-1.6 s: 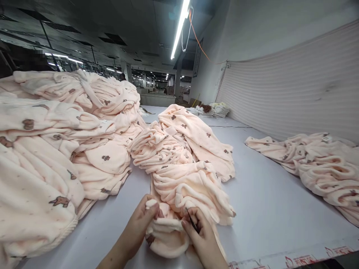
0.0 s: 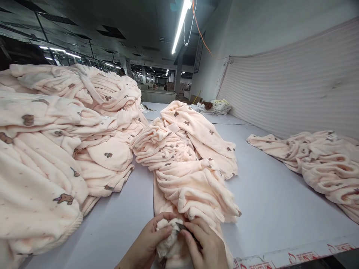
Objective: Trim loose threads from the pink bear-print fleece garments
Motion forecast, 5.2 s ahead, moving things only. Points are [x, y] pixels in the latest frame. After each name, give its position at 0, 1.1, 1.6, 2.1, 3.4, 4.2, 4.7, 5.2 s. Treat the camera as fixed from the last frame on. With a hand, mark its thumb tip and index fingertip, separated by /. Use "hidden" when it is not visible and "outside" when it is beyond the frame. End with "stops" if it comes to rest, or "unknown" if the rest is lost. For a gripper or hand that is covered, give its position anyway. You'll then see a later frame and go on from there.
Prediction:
black thread snips: [187, 230] hidden [216, 194] [242, 227] [230, 239] [222, 242] [224, 240] [223, 229]
pink bear-print fleece garment bundle: [181, 179] hidden [169, 159] [143, 176] [138, 176] stops
pink bear-print fleece garment bundle: [199, 136] [199, 136] [199, 136] [206, 172] [206, 170] stops

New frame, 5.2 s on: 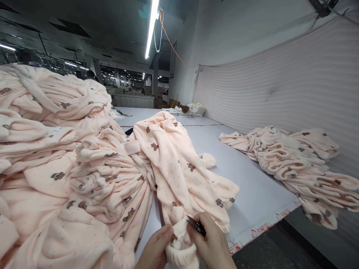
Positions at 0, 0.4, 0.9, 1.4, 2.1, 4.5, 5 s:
black thread snips: [196, 226] [196, 234] [174, 214] [208, 192] [195, 210] [181, 213] [211, 236]
pink bear-print fleece garment bundle: [179, 172] [180, 172] [176, 168] [176, 163] [180, 165] [177, 170] [178, 172]
left hand: [176, 226]/[182, 236] [176, 224]/[189, 225] unknown
right hand: [194, 227]/[193, 227] [191, 235]/[185, 227] [175, 218]/[172, 202] [201, 190]/[196, 194] [190, 208]/[191, 201] [181, 216]/[175, 208] [208, 248]/[203, 224]

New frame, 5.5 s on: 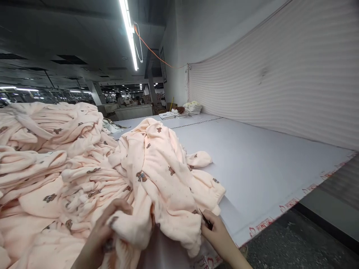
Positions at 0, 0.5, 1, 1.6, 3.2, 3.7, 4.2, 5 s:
black thread snips: [205, 220] [206, 235] [206, 220] [185, 207] [190, 204] [232, 189] [240, 193] [235, 214]
pink bear-print fleece garment bundle: [160, 176] [162, 171] [161, 170] [157, 170] [151, 168] [159, 170] [165, 166] [168, 167]
left hand: [121, 220]/[133, 207] [170, 225]/[179, 207] [165, 225]/[172, 212] [166, 230]/[176, 227] unknown
right hand: [200, 220]/[204, 228] [192, 230]/[195, 238] [202, 218]/[202, 207] [177, 206]/[183, 211] [195, 210]/[187, 195] [229, 191]/[224, 186] [232, 192]/[230, 194] [232, 210]/[229, 204]

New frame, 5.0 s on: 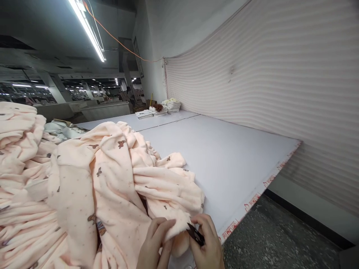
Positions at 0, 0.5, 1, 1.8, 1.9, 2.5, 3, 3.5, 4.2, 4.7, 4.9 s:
black thread snips: [196, 235] [181, 228] [181, 233] [201, 217] [201, 229] [189, 229] [205, 208] [186, 214] [186, 210] [184, 205] [182, 215]
left hand: [171, 233]/[175, 222] [158, 224]/[170, 222] [158, 226]/[166, 232] [177, 229]/[184, 217] [175, 227]/[178, 217] [175, 221]/[178, 230] [136, 195]/[137, 196] unknown
right hand: [193, 229]/[190, 222] [179, 231]/[172, 225] [176, 232]/[172, 228] [191, 216]/[189, 220] [186, 230]/[190, 213] [189, 232]/[182, 220] [199, 210]/[194, 198] [187, 218]/[183, 206] [182, 210]/[181, 205] [182, 205]/[181, 205] [179, 216]/[174, 206]

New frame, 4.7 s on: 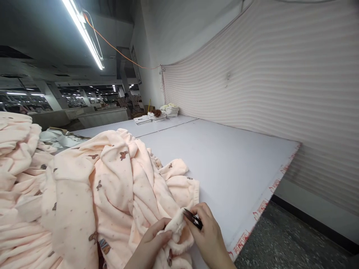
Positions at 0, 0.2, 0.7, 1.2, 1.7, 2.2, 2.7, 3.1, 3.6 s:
black thread snips: [192, 219] [192, 231] [196, 228] [199, 204] [190, 223] [194, 217] [190, 223] [185, 230] [186, 219]
left hand: [173, 230]/[177, 231] [171, 230]/[178, 226] [171, 233]/[173, 240] [176, 258]/[181, 250] [178, 229]/[181, 228] [176, 227]/[180, 229] [167, 228]/[175, 224] [167, 230]/[177, 226] [169, 238]/[177, 231]
right hand: [191, 219]/[189, 218] [188, 232]/[182, 220] [190, 227]/[184, 223] [200, 207]/[194, 205] [192, 226]/[185, 216] [195, 222]/[187, 217] [184, 229]/[179, 219] [184, 234]/[176, 224] [176, 222]/[179, 224]

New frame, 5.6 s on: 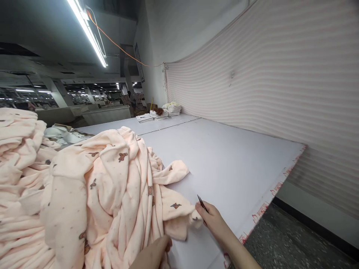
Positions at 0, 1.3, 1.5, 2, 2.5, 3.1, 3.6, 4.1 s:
black thread snips: [203, 205] [184, 231] [188, 228] [183, 232] [184, 227] [186, 225] [182, 226] [198, 211]
left hand: [176, 268]/[173, 247] [165, 223]/[176, 220] [161, 222]/[174, 221] [161, 222]/[173, 218] [162, 221]/[174, 218] [164, 220]/[176, 220] [161, 239]/[163, 248] [180, 242]/[177, 228]
right hand: [196, 204]/[195, 214] [183, 234]/[177, 224] [182, 228]/[176, 226] [181, 234]/[174, 224] [180, 231]/[173, 223] [179, 228]/[173, 223] [190, 233]/[179, 218] [191, 210]/[188, 215]

